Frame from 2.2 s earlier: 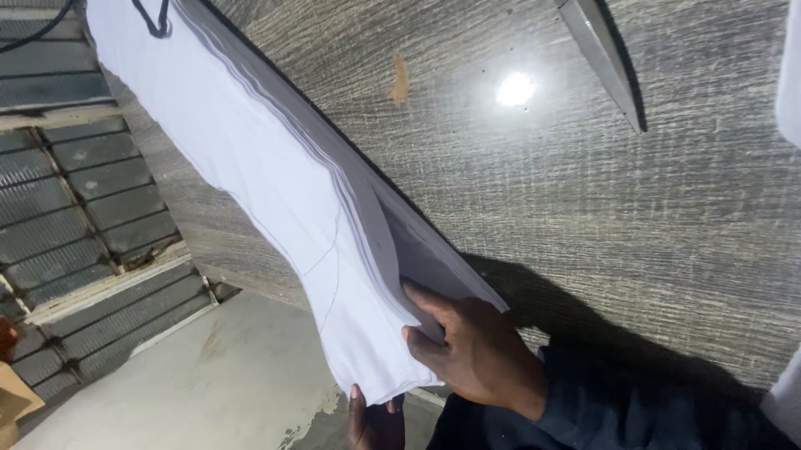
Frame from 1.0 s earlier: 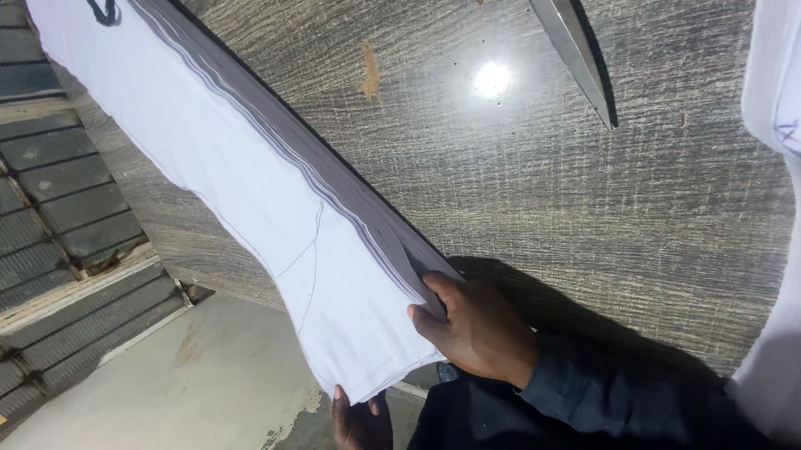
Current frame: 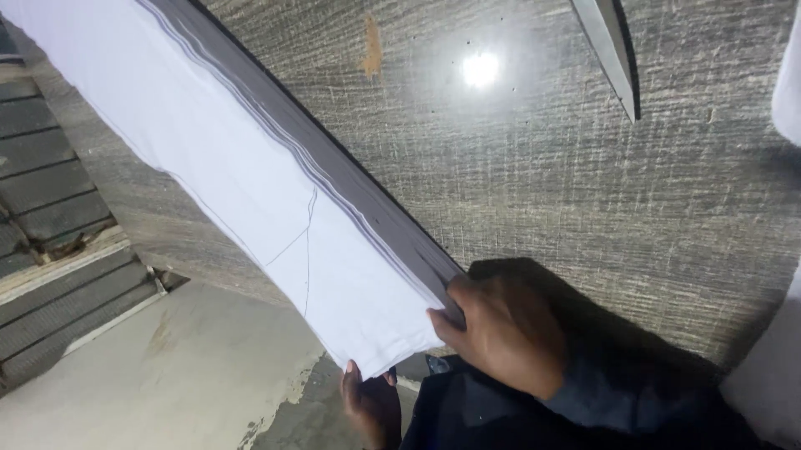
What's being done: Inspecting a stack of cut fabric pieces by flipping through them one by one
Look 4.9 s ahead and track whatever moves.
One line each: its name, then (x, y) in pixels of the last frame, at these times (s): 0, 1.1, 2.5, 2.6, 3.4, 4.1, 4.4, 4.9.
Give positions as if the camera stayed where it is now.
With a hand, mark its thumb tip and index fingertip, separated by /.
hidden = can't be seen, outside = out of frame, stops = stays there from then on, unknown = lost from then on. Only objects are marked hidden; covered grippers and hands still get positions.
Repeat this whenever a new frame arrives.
stack of white cut fabric pieces: (247, 172) (248, 168) (227, 203) (235, 186) (251, 176) (247, 179) (249, 182) (255, 176)
left hand: (353, 363)/(363, 358) (347, 345)/(366, 331) (378, 376)/(331, 378) (362, 362)/(336, 354) (357, 379)/(340, 353) (377, 365)/(351, 340) (388, 364)/(349, 339) (394, 354)/(346, 332)
right hand: (429, 312)/(463, 309) (398, 309)/(404, 279) (363, 369)/(413, 381) (373, 351)/(425, 362) (413, 323)/(456, 334) (425, 315)/(468, 319) (426, 312)/(459, 309) (418, 316)/(440, 271)

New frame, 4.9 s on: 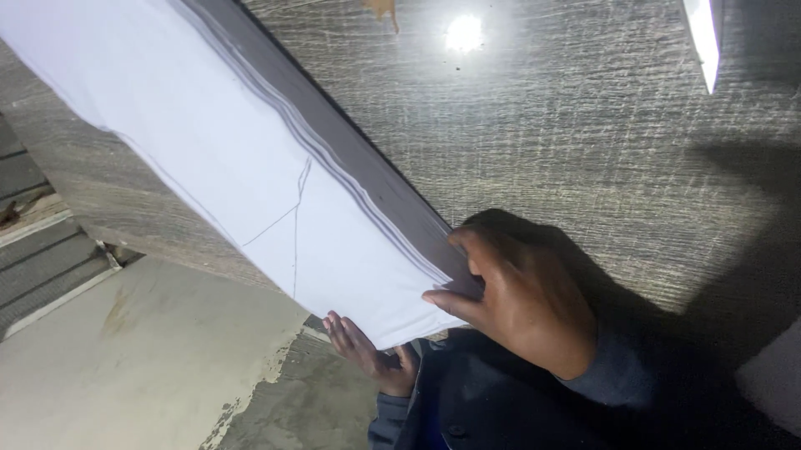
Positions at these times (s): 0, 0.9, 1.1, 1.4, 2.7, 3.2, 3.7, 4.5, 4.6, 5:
stack of white cut fabric pieces: (232, 140) (221, 140) (209, 149) (210, 177) (224, 175) (226, 167) (234, 156) (224, 158) (215, 164) (219, 151)
left hand: (396, 342)/(342, 320) (397, 348)/(342, 324) (398, 357)/(345, 333) (420, 375)/(340, 361) (362, 382)/(345, 357) (377, 367)/(355, 345) (369, 364)/(354, 341) (400, 365)/(356, 338) (406, 368)/(352, 338) (405, 365)/(353, 332)
right hand: (431, 304)/(456, 254) (391, 333)/(419, 312) (394, 344)/(403, 310) (385, 379)/(371, 285) (433, 333)/(416, 298) (443, 319)/(442, 306) (457, 312)/(501, 320) (452, 320)/(500, 318) (439, 314)/(474, 296) (382, 256)/(407, 214)

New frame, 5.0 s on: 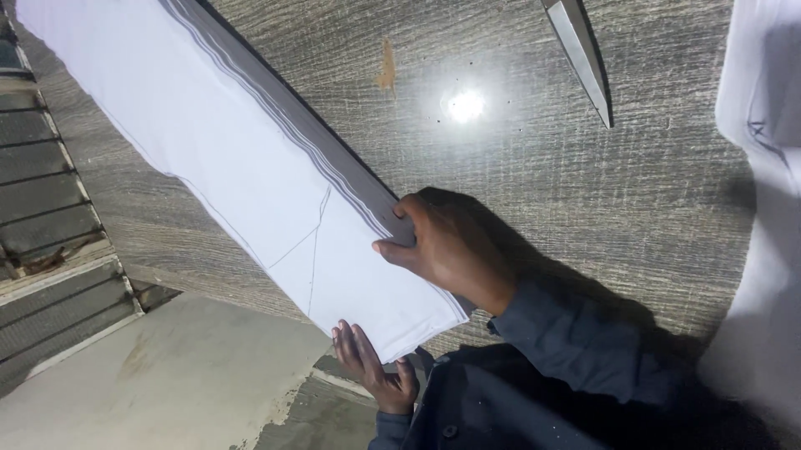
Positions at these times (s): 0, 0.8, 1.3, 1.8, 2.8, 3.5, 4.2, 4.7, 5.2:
stack of white cut fabric pieces: (263, 172) (265, 165) (258, 174) (256, 207) (267, 183) (269, 173) (264, 175) (272, 171) (284, 160)
left hand: (399, 358)/(355, 328) (399, 351)/(355, 321) (398, 363)/(353, 328) (354, 434)/(394, 405) (350, 372)/(353, 342) (352, 362)/(354, 334) (362, 362)/(371, 343) (358, 355)/(360, 330) (351, 350)/(350, 325)
right hand: (378, 252)/(399, 221) (386, 283)/(418, 264) (387, 308)/(402, 300) (358, 345)/(358, 303) (381, 321)/(380, 315) (398, 286)/(382, 261) (409, 284)/(417, 282) (421, 286)/(457, 295) (438, 293)/(474, 296)

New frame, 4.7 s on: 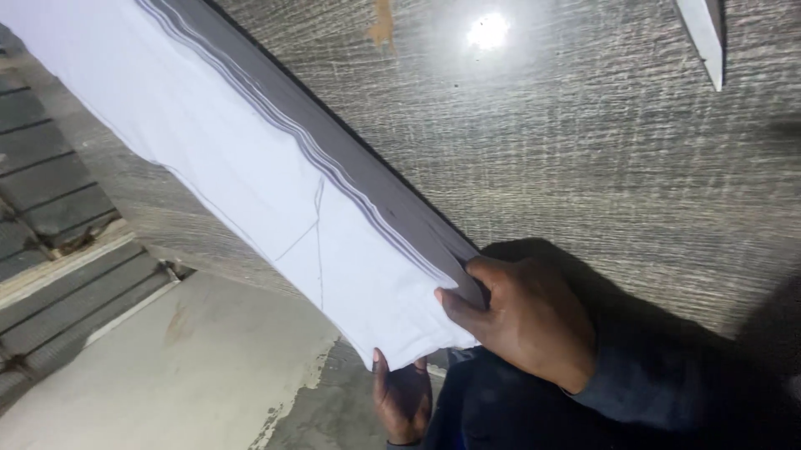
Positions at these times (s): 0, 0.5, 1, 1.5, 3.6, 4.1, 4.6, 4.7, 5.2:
stack of white cut fabric pieces: (253, 162) (262, 150) (252, 158) (249, 156) (169, 245) (120, 280) (94, 288) (126, 292) (137, 282)
left hand: (375, 353)/(376, 322) (366, 357)/(364, 323) (379, 345)/(395, 342) (384, 345)/(379, 336) unknown
right hand: (439, 299)/(483, 307) (460, 303)/(503, 304) (436, 301)/(458, 261) (420, 281)/(442, 242) outside outside outside outside outside

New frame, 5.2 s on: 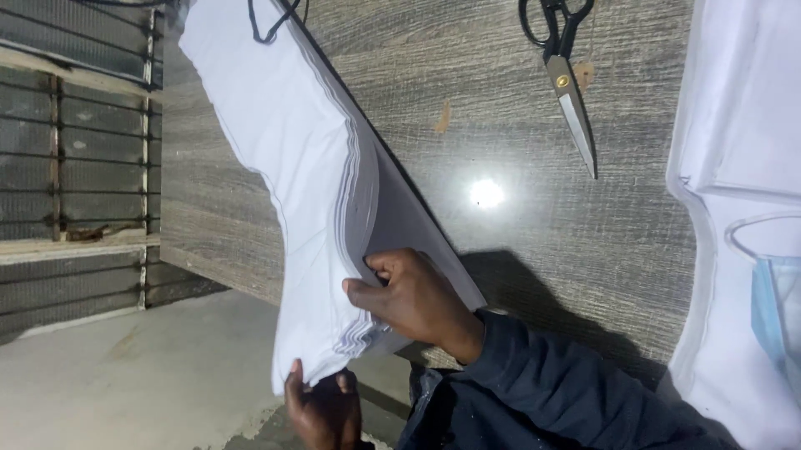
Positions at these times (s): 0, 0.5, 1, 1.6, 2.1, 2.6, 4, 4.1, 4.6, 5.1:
stack of white cut fabric pieces: (310, 185) (334, 184) (352, 171) (348, 175) (349, 174) (344, 179) (352, 180) (349, 179) (342, 180) (334, 173)
left hand: (309, 372)/(303, 355) (315, 362)/(313, 339) (338, 347)/(330, 322) (366, 351)/(365, 331) (367, 347)/(365, 330) (393, 374)/(373, 360) (375, 341)/(388, 327) (373, 345)/(386, 330) (358, 372)/(394, 379) (337, 364)/(371, 336)
right hand: (345, 284)/(391, 296) (395, 280)/(429, 296) (419, 272)/(444, 285) (434, 273)/(466, 279) (447, 275)/(472, 286) (452, 278)/(478, 289) (436, 276)/(447, 257) (427, 280)/(449, 253) (416, 278)/(433, 273) (360, 275)/(371, 247)

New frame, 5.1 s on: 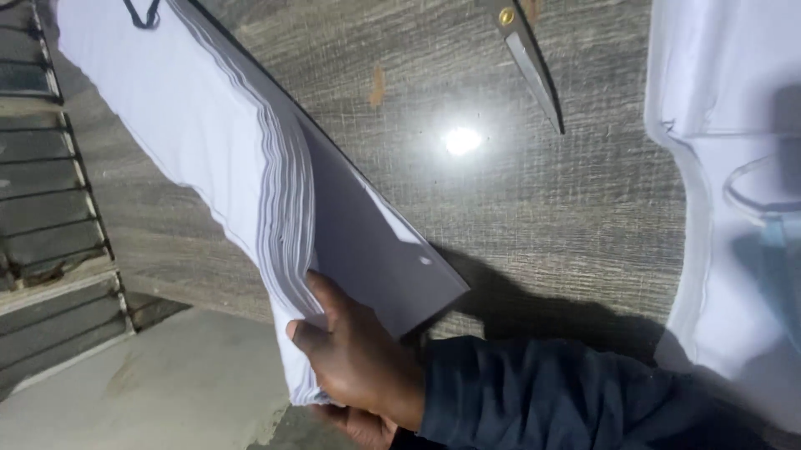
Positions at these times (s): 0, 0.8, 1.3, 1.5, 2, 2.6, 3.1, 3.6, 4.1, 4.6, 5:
stack of white cut fabric pieces: (253, 181) (256, 194) (228, 206) (239, 194) (252, 183) (265, 179) (267, 178) (269, 180) stops
left hand: (315, 383)/(348, 341) (326, 402)/(281, 388) (259, 397)/(266, 371) (297, 389)/(299, 366) (342, 373)/(336, 351) (348, 358)/(347, 334) (352, 353)/(373, 342) (354, 353)/(366, 351) (352, 363)/(361, 362) (353, 363)/(348, 355) (354, 366)/(350, 357)
right hand: (296, 317)/(309, 270) (319, 313)/(306, 276) (293, 324)/(282, 291) (302, 324)/(288, 284) (349, 298)/(339, 259) (390, 280)/(380, 252) (400, 277)/(405, 286) (411, 283)/(430, 287) (433, 300)/(458, 301) (426, 297)/(440, 275) (418, 295)/(426, 270)

